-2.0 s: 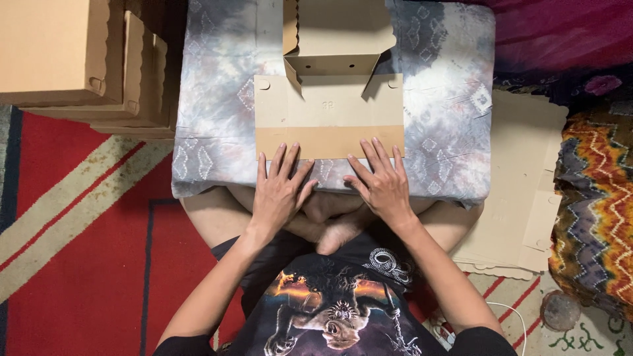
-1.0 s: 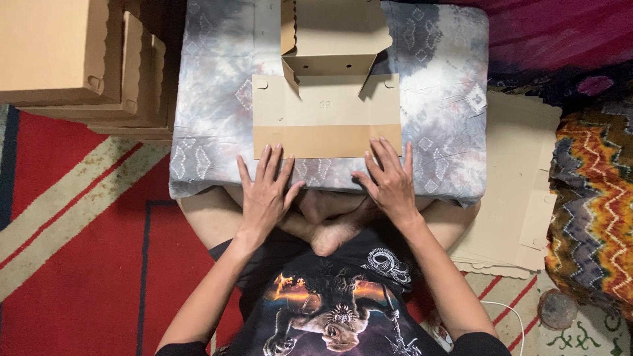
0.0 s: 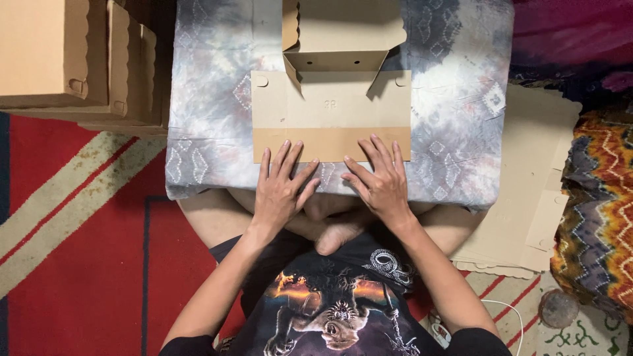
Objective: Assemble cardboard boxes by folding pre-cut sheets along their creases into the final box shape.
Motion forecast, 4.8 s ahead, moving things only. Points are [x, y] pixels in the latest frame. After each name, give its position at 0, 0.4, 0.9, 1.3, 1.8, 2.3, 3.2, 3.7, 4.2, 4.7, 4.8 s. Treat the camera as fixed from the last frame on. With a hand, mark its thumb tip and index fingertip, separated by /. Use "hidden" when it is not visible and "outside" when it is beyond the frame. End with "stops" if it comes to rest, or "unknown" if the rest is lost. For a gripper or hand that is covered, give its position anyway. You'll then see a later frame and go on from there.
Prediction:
pre-cut brown cardboard box sheet: [333, 81] [337, 84] [337, 92] [334, 95] [330, 90] [331, 83] [331, 83] [331, 91] stops
left hand: [321, 179]/[318, 162] [305, 180]/[302, 165] [284, 185]/[281, 171] [286, 190]/[277, 173] [320, 186]/[317, 168] [311, 179]/[311, 163] [271, 177]/[270, 164] [263, 188]/[259, 171] [314, 194]/[308, 172] [318, 188]/[321, 170] [317, 187]/[320, 171]
right hand: [341, 175]/[346, 161] [365, 177]/[371, 163] [385, 182]/[394, 167] [379, 184]/[393, 170] [327, 184]/[331, 174] [338, 174]/[341, 163] [383, 171]/[387, 162] [391, 179]/[401, 169] [339, 187]/[351, 170] [327, 188]/[330, 170] [333, 188]/[336, 172]

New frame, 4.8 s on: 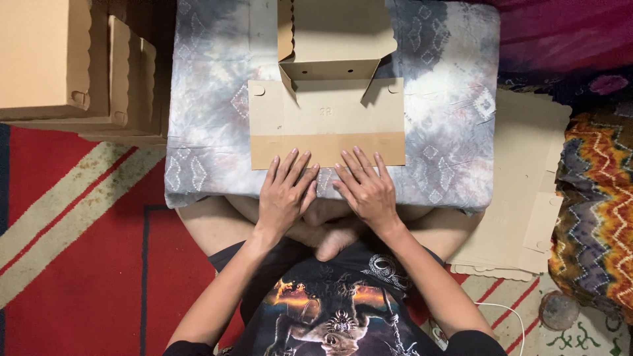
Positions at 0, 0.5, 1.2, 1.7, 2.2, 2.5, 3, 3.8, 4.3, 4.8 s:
pre-cut brown cardboard box sheet: [327, 88] [329, 85] [328, 87] [327, 86] [326, 93] [327, 98] [330, 103] [324, 88] stops
left hand: [316, 182]/[319, 166] [303, 178]/[305, 166] [276, 181]/[276, 169] [278, 187]/[274, 169] [310, 191]/[311, 171] [318, 198]/[323, 178] [324, 200]/[329, 181] [277, 183]/[276, 164] [306, 185]/[303, 162] [321, 186]/[324, 162]
right hand: [332, 182]/[335, 166] [358, 176]/[362, 163] [386, 175]/[391, 164] [381, 177]/[389, 162] [338, 187]/[341, 172] [332, 192]/[331, 178] [328, 195]/[327, 182] [377, 177]/[377, 166] [346, 179]/[353, 167] [321, 184]/[323, 168]

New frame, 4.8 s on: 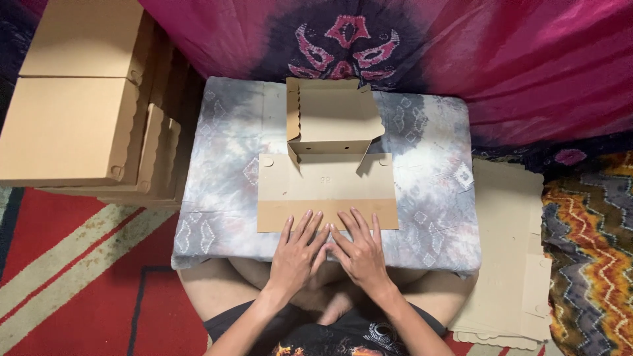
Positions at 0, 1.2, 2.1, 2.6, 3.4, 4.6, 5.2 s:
left hand: [326, 247]/[329, 224] [307, 244]/[306, 223] [299, 247]/[296, 226] [325, 244]/[328, 223] [323, 240]/[323, 221] [279, 244]/[273, 227] [312, 239]/[303, 219]
right hand: [327, 245]/[328, 230] [360, 239]/[362, 222] [349, 240]/[356, 226] [320, 243]/[325, 227] [349, 235]/[353, 222] [377, 235]/[387, 225] [336, 236]/[345, 224]

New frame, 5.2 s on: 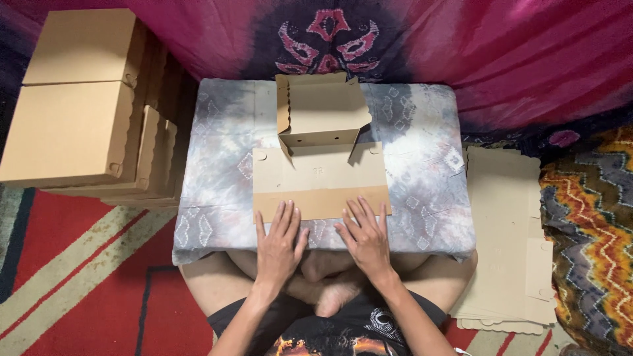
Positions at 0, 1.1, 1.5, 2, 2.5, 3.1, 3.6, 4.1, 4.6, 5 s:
left hand: [310, 230]/[300, 211] [302, 238]/[305, 223] [288, 241]/[290, 225] [272, 239]/[274, 225] [271, 239]/[267, 224] [317, 236]/[316, 216] [325, 236]/[326, 217] [305, 233]/[301, 215] [292, 232]/[288, 214] [282, 233]/[277, 216]
right hand: [332, 225]/[341, 214] [349, 230]/[349, 220] [364, 231]/[364, 221] [382, 227]/[383, 219] [385, 225]/[390, 216] [331, 231]/[334, 222] [326, 231]/[324, 220] [351, 226]/[350, 216] [369, 222]/[370, 211] [378, 222]/[381, 212]

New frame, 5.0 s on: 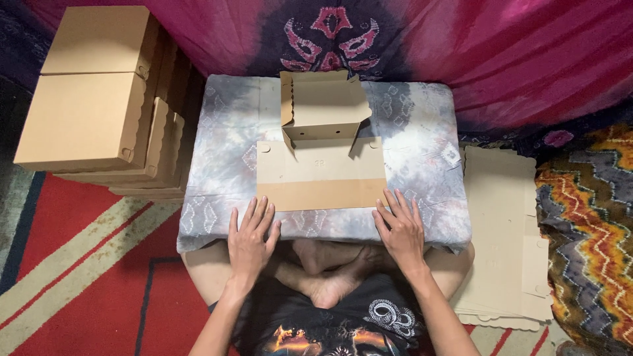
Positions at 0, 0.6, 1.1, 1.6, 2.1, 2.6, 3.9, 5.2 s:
pre-cut brown cardboard box sheet: [320, 143] [320, 143] [322, 157] [326, 169] [331, 184] [322, 177] [322, 180] [329, 186]
left hand: [280, 222]/[275, 205] [278, 216]/[261, 192] [271, 206]/[262, 190] [271, 214]/[258, 199] [259, 219]/[253, 199] [239, 163]/[252, 148] [268, 207]/[252, 177] [291, 230]/[264, 202]
right hand: [373, 213]/[376, 203] [375, 205]/[385, 191] [384, 184]/[386, 180] [386, 203]/[387, 209] [391, 211]/[400, 197] [407, 160]/[427, 141] [426, 195]/[429, 193] [386, 193]/[389, 184]

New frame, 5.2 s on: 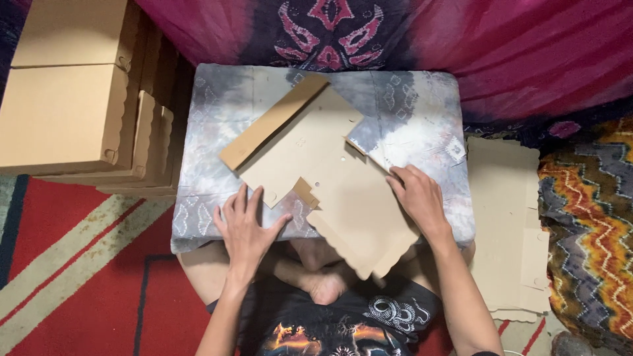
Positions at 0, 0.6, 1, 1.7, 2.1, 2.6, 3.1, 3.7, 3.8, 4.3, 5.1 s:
pre-cut brown cardboard box sheet: [327, 173] [335, 174] [326, 150] [326, 150] [327, 152] [327, 153] [326, 148] [326, 152] [325, 152] [325, 142] [325, 123]
left hand: [289, 218]/[260, 189] [280, 158]/[279, 142] [287, 147]/[287, 129] [328, 184]/[313, 153] [306, 198]/[293, 163] [290, 260]/[298, 213] [280, 222]/[283, 218] [305, 244]/[315, 230] [309, 239]/[316, 225] [310, 218]/[318, 203] [322, 214]/[323, 193]
right hand: [386, 180]/[389, 171] [378, 208]/[389, 180] [363, 182]/[378, 159] [324, 182]/[334, 158] [343, 198]/[354, 168] [352, 263]/[349, 218] [358, 232]/[358, 220] [336, 243]/[328, 231] [338, 243]/[327, 230] [334, 220]/[325, 207] [318, 212]/[320, 192]

